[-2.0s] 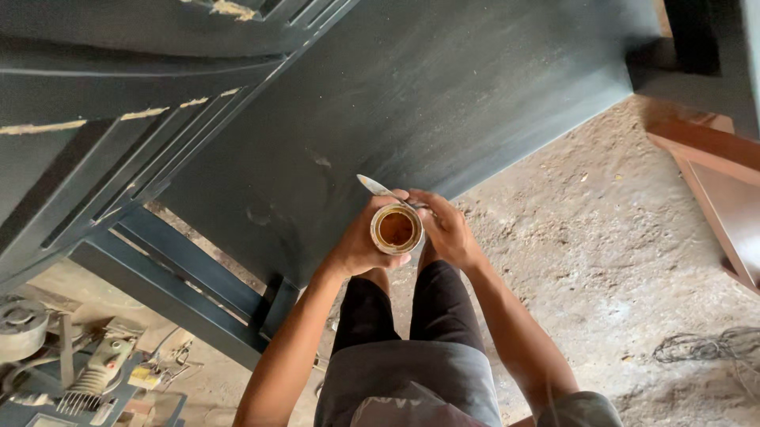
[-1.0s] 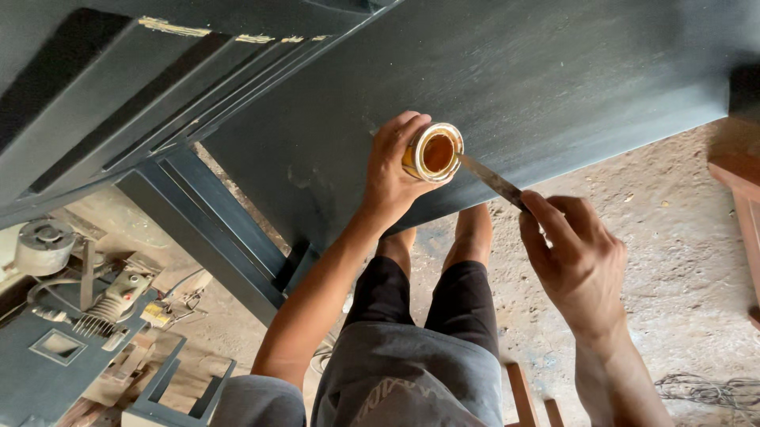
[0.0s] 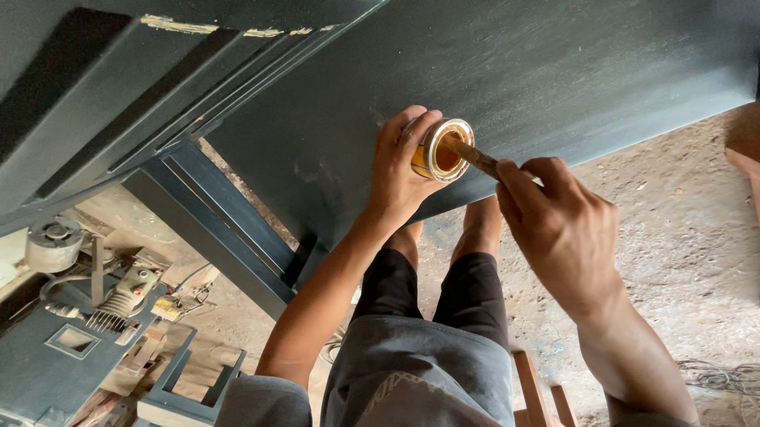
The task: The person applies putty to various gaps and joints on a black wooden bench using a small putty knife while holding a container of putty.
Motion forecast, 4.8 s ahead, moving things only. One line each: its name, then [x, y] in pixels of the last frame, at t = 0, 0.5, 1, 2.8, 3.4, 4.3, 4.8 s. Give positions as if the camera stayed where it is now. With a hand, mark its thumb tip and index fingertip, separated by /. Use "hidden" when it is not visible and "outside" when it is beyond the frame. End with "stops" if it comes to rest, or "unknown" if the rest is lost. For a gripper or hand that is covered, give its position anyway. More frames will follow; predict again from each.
small open putty can: [443, 151] [441, 148] [547, 107] [522, 15] [544, 35] [534, 37] [534, 37]
small metal putty knife: [489, 166] [606, 150] outside hidden hidden hidden hidden
left hand: [461, 168]/[434, 114] [470, 172]/[432, 117] [566, 132]/[541, 66] [522, 47]/outside [548, 60]/outside [527, 67]/[535, 3] [526, 67]/[536, 4]
right hand: [504, 184]/[510, 167] [617, 171]/[632, 157] outside unknown

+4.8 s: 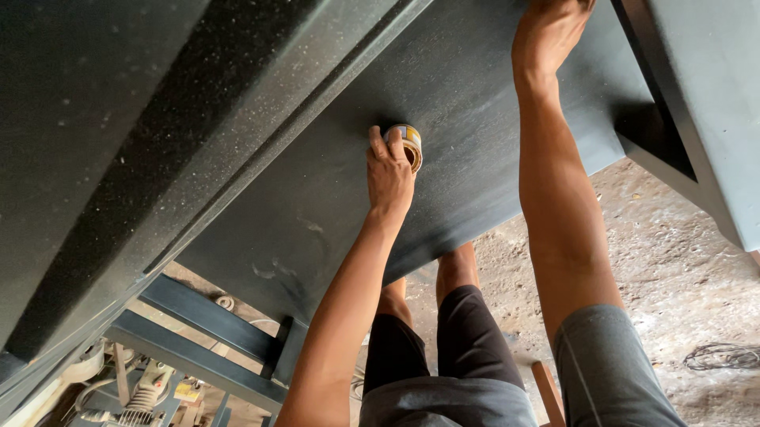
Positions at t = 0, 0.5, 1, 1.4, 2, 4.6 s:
small open putty can: [405, 147] [405, 146] [405, 147] [405, 146] [376, 189] [361, 225]
small metal putty knife: hidden hidden hidden hidden [432, 207] [395, 213]
left hand: [410, 167]/[393, 128] [409, 168]/[392, 128] [410, 168]/[392, 128] [408, 166]/[392, 128] [386, 207]/[361, 174] [413, 236]/[416, 233]

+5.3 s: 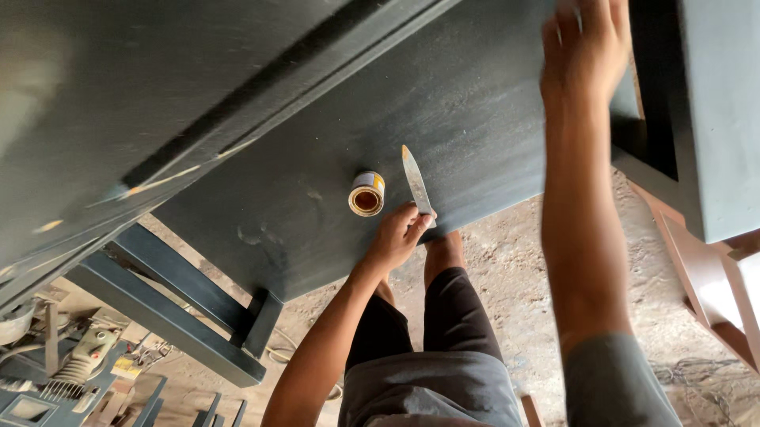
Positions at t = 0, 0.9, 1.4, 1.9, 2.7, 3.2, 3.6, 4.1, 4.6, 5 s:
small open putty can: [367, 195] [367, 195] [367, 195] [367, 195] [316, 239] [157, 351] [157, 338] [161, 338] [230, 366] [269, 293]
small metal putty knife: [420, 192] [421, 202] [398, 190] [419, 212] [370, 284] [317, 290] [304, 280] [310, 267] [256, 274] [210, 233]
left hand: [429, 216]/[431, 214] [426, 218]/[431, 214] [408, 213]/[411, 212] [420, 251]/[417, 245] [333, 245]/[298, 227] [178, 341]/[132, 360] [177, 326]/[125, 355] [177, 324]/[128, 352] [246, 356]/[204, 365] [283, 289]/[256, 292]

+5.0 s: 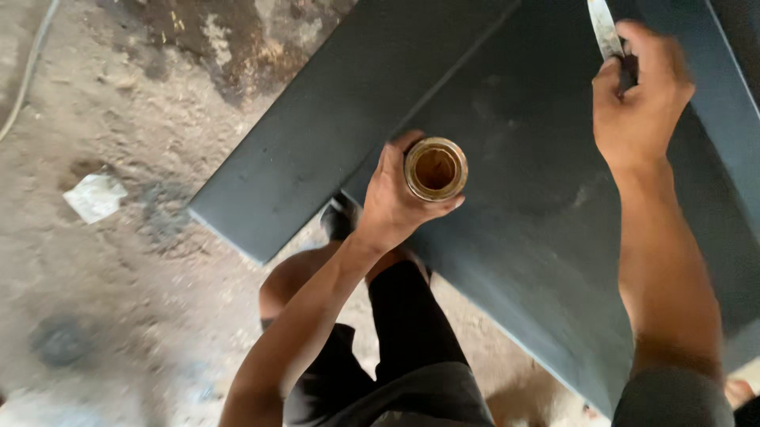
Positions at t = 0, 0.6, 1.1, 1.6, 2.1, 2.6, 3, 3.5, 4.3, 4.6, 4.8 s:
small open putty can: [435, 171] [391, 182] [405, 180] [404, 183] [404, 185] [402, 184] [404, 184] [404, 186] [420, 194] [419, 191] [411, 185]
small metal putty knife: [613, 50] outside outside outside outside outside outside [520, 162] [473, 206] [473, 203] [494, 191]
left hand: [460, 201]/[418, 137] [417, 213]/[378, 158] [429, 210]/[384, 158] [428, 213]/[382, 163] [428, 215]/[383, 166] [427, 213]/[382, 166] [428, 214]/[383, 167] [421, 213]/[385, 166] [429, 215]/[413, 174] [430, 212]/[408, 170] [426, 211]/[394, 165]
right hand: [620, 61]/[621, 42] [600, 6]/outside outside outside outside outside outside [543, 169]/[527, 156] [480, 218]/[451, 192] [468, 218]/[448, 197] [498, 202]/[486, 181]

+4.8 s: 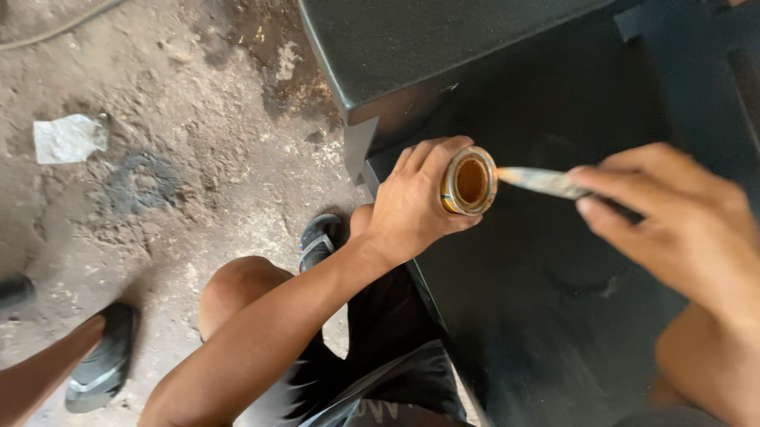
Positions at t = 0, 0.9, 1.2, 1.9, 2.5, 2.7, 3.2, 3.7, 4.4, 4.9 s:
small open putty can: [468, 181] [461, 185] [462, 186] [466, 187] [456, 180] [462, 182] [501, 191] [489, 237] outside outside
small metal putty knife: [582, 187] [664, 48] [664, 49] [655, 58] [611, 146] [589, 160] [587, 161] [593, 173] [575, 387] [540, 327]
left hand: [475, 216]/[469, 140] [469, 221]/[454, 141] [470, 224]/[456, 140] [472, 225]/[459, 142] [468, 219]/[452, 139] [475, 218]/[461, 135] [505, 215]/[512, 141] [500, 281]/[494, 183] [592, 81]/outside outside
right hand: [581, 204]/[577, 171] [659, 55]/[656, 33] [659, 46]/[657, 40] [646, 41]/[646, 33] [617, 152]/[625, 134] [588, 171]/[599, 152] [592, 172]/[603, 157] [584, 187]/[606, 167] [557, 401]/[577, 386] [534, 335]/[554, 328]

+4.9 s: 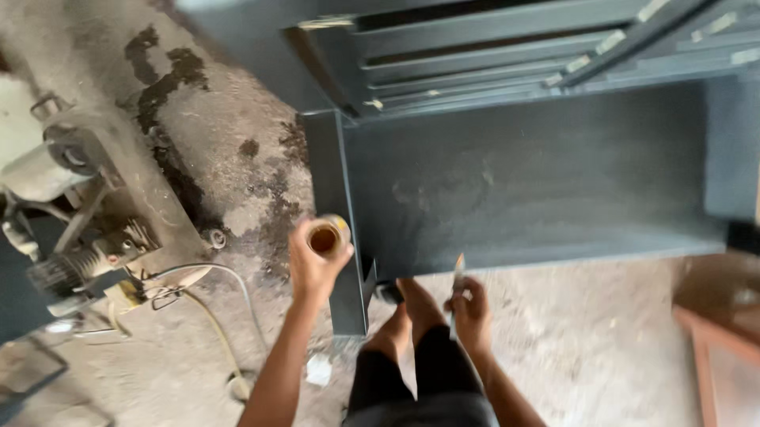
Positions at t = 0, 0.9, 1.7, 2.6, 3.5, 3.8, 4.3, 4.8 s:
small open putty can: [328, 237] [324, 208] [319, 211] [259, 134] [242, 118] [244, 117] stops
small metal putty knife: [457, 289] [440, 287] [392, 287] [341, 125] [337, 103] stops
left hand: [350, 248]/[310, 220] [338, 230]/[312, 189] [322, 232]/[318, 186] [257, 161]/[265, 111] [249, 152]/[258, 120] [250, 148]/[262, 111] [258, 153]/[270, 111] [252, 153]/[262, 105]
right hand: [457, 295]/[462, 282] [436, 291]/[448, 284] [387, 290]/[400, 282] [331, 131]/[345, 127] [319, 106]/[340, 104] [320, 109]/[339, 107] [325, 114]/[342, 108] [327, 115]/[342, 109]

